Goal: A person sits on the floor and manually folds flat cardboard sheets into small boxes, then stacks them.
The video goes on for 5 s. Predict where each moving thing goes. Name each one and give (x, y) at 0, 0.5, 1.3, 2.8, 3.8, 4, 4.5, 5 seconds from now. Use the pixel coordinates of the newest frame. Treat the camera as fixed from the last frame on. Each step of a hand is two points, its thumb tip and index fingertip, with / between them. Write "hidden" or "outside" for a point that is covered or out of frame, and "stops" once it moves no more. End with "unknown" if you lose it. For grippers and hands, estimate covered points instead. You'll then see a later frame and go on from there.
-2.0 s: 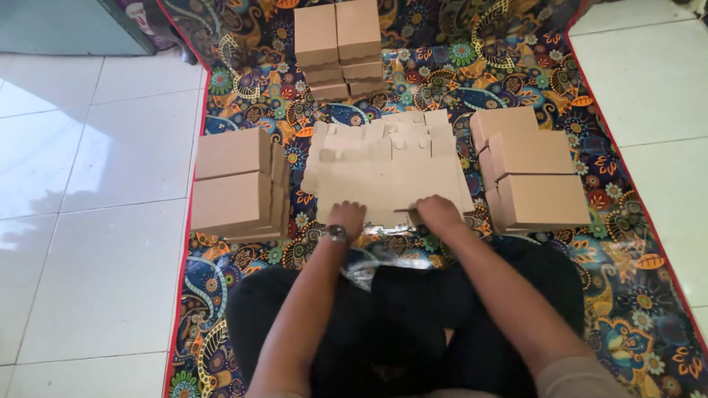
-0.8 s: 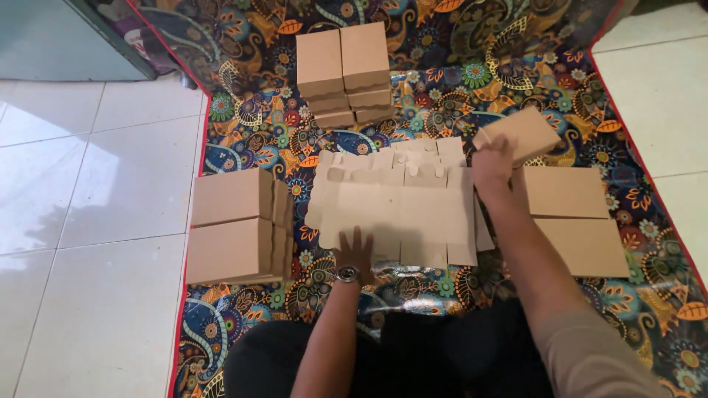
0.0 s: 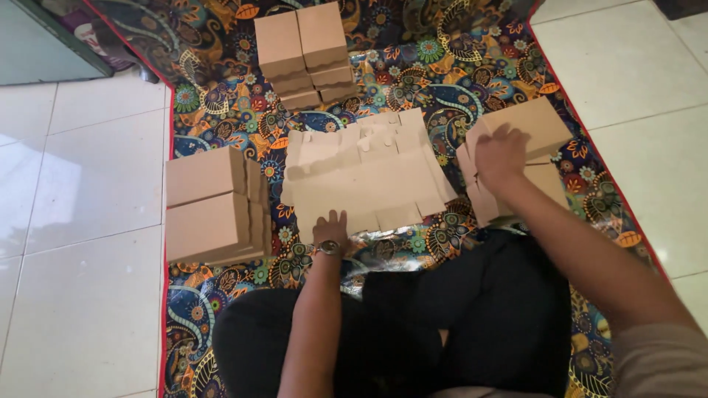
folded brown cardboard box: (522, 133) (496, 110) stops
die-cut cardboard box sheet: (364, 191) (364, 191) (364, 191) (357, 190) (359, 177) (360, 165) (356, 158) (366, 175)
left hand: (354, 244)/(344, 212) (341, 234)/(344, 217) (340, 235)/(344, 219) (330, 217)/(334, 216) (349, 214)/(338, 187) (342, 205)/(337, 185) (320, 203)/(293, 185) (364, 200)/(331, 192)
right hand: (490, 146)/(490, 144) (499, 170)/(551, 128) (524, 208)/(511, 208) (393, 226)/(393, 227) (395, 181)/(397, 178) (394, 179)/(388, 176) (418, 163)/(416, 160) (353, 243)/(346, 217)

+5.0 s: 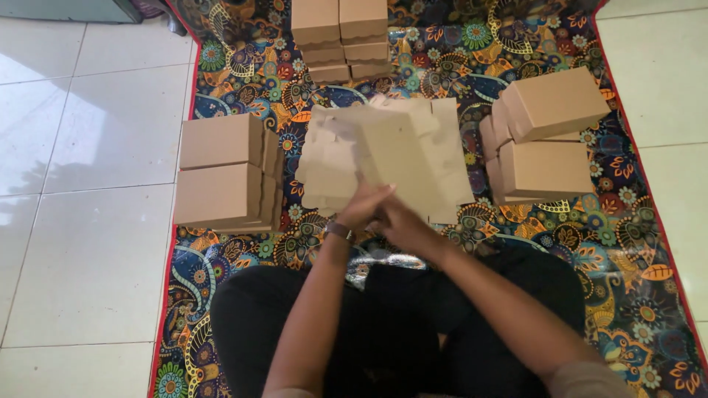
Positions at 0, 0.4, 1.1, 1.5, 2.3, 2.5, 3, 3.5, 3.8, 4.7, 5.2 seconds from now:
die-cut cardboard box sheet: (393, 158) (372, 159) (383, 150) (381, 147) (381, 160) (387, 161) (389, 166) (387, 170) (387, 186) (383, 200) (385, 222)
left hand: (388, 185)/(355, 171) (349, 195)/(327, 191) (367, 207)/(362, 187) (389, 227)/(377, 203) (368, 201)/(368, 196) (369, 206)/(371, 189) (367, 190)/(369, 188) (363, 181)/(358, 176) (378, 208)/(358, 177) (357, 200)/(336, 201) (371, 206)/(366, 190)
right hand: (371, 228)/(367, 200) (423, 201)/(437, 188) (400, 220)/(402, 197) (401, 225)/(400, 199) (403, 198)/(404, 197) (391, 203)/(398, 196) (414, 186)/(409, 176) (414, 179)/(434, 160) (404, 212)/(416, 177) (414, 204)/(436, 180) (408, 214)/(408, 187)

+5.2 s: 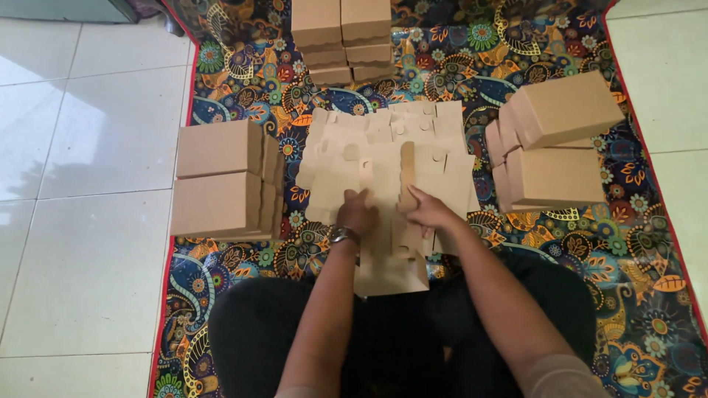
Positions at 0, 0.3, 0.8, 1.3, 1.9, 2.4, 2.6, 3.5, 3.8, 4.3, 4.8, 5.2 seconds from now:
die-cut cardboard box sheet: (388, 224) (390, 230) (411, 233) (403, 237) (412, 239) (400, 194) (399, 194) (394, 192) (393, 192) stops
left hand: (374, 209)/(368, 192) (379, 199)/(370, 203) (374, 196)/(355, 185) (381, 209)/(371, 179) (383, 201)/(375, 176) (368, 176)/(351, 154) (404, 223)/(401, 222) (379, 235)/(374, 229) (381, 237)/(378, 217) (376, 230)/(367, 206) (382, 235)/(367, 204) (382, 233)/(366, 203)
right hand: (411, 218)/(411, 189) (395, 211)/(410, 191) (421, 197)/(421, 196) (408, 205)/(415, 175) (416, 201)/(423, 172) (436, 165)/(448, 145) (421, 218)/(410, 209) (428, 230)/(422, 220) (421, 221)/(416, 214) (421, 247)/(404, 220) (419, 241)/(404, 214) (416, 245)/(407, 206)

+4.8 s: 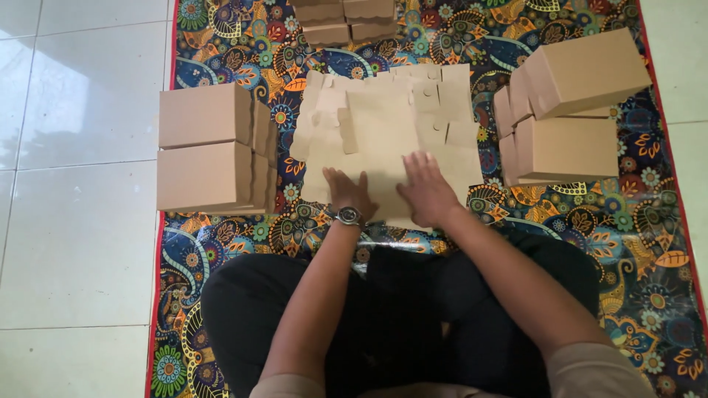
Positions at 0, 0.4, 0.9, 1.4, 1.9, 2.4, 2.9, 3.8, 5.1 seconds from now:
die-cut cardboard box sheet: (385, 160) (384, 158) (387, 147) (392, 168) (396, 174) (396, 177) (400, 178) (397, 191) (392, 204)
left hand: (377, 204)/(362, 172) (376, 202)/(361, 171) (376, 178)/(354, 189) (362, 191)/(352, 170) (366, 194)/(355, 174) (399, 214)/(389, 175) (381, 186)/(385, 174) (394, 236)/(395, 184) (381, 218)/(352, 176)
right hand: (415, 212)/(400, 183) (411, 215)/(404, 175) (413, 181)/(425, 183) (409, 174)/(426, 178) (417, 185)/(426, 163) (428, 184)/(426, 153) (434, 194)/(435, 179) (410, 132)/(409, 123) (399, 205)/(395, 203)

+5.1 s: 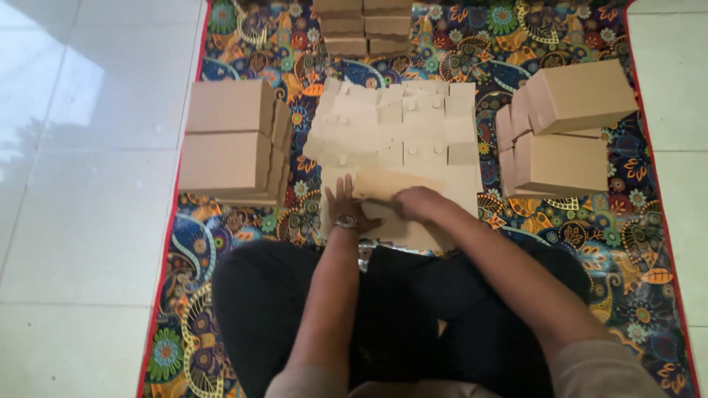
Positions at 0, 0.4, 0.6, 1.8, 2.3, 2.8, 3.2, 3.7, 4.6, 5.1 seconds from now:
die-cut cardboard box sheet: (396, 210) (400, 192) (400, 191) (403, 190) (405, 188) (403, 189) (419, 171) (418, 171) (415, 175) (420, 171)
left hand: (384, 224)/(359, 183) (387, 222)/(363, 185) (388, 223)/(363, 185) (391, 222)/(362, 186) (391, 220)/(363, 185) (391, 224)/(364, 186) (373, 192)/(345, 178) (388, 212)/(379, 204) (372, 201)/(363, 195) (390, 211)/(385, 206)
right hand: (403, 210)/(399, 209) (410, 150)/(399, 135) (412, 153)/(399, 133) (401, 147)/(399, 134) (417, 145)/(416, 135) (434, 133)/(430, 135) (446, 110)/(455, 74) (396, 225)/(392, 222) (397, 236)/(390, 234) (401, 218)/(408, 217)

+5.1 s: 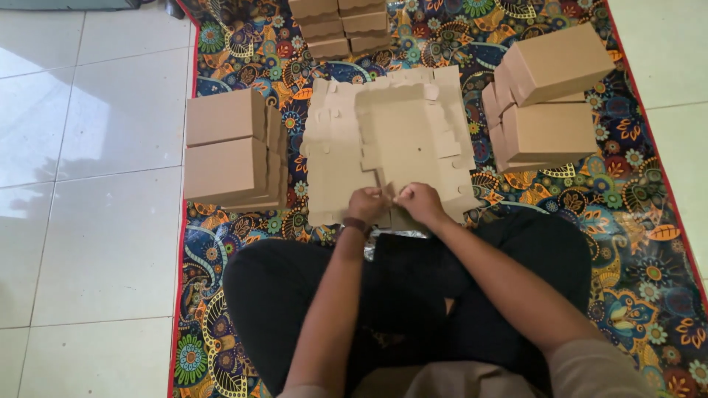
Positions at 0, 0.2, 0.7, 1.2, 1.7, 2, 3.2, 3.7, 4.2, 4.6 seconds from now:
die-cut cardboard box sheet: (410, 155) (413, 153) (414, 155) (418, 154) (416, 162) (415, 163) (368, 147) (363, 148) stops
left hand: (386, 197)/(381, 193) (380, 198)/(379, 190) (385, 198)/(377, 187) (390, 195)/(379, 188) (397, 198)/(386, 196) (388, 201)/(386, 203) (406, 193)/(397, 198) (387, 193)/(384, 198) (385, 187)/(389, 192) (386, 189)/(388, 180)
right hand: (397, 203)/(404, 201) (395, 205)/(396, 204) (399, 199)/(397, 199) (396, 200)/(396, 200) (393, 205)/(392, 198) (396, 205)/(388, 202) (419, 183)/(423, 181) (402, 188)/(402, 189) (400, 190)/(404, 195) (399, 189)/(403, 195)

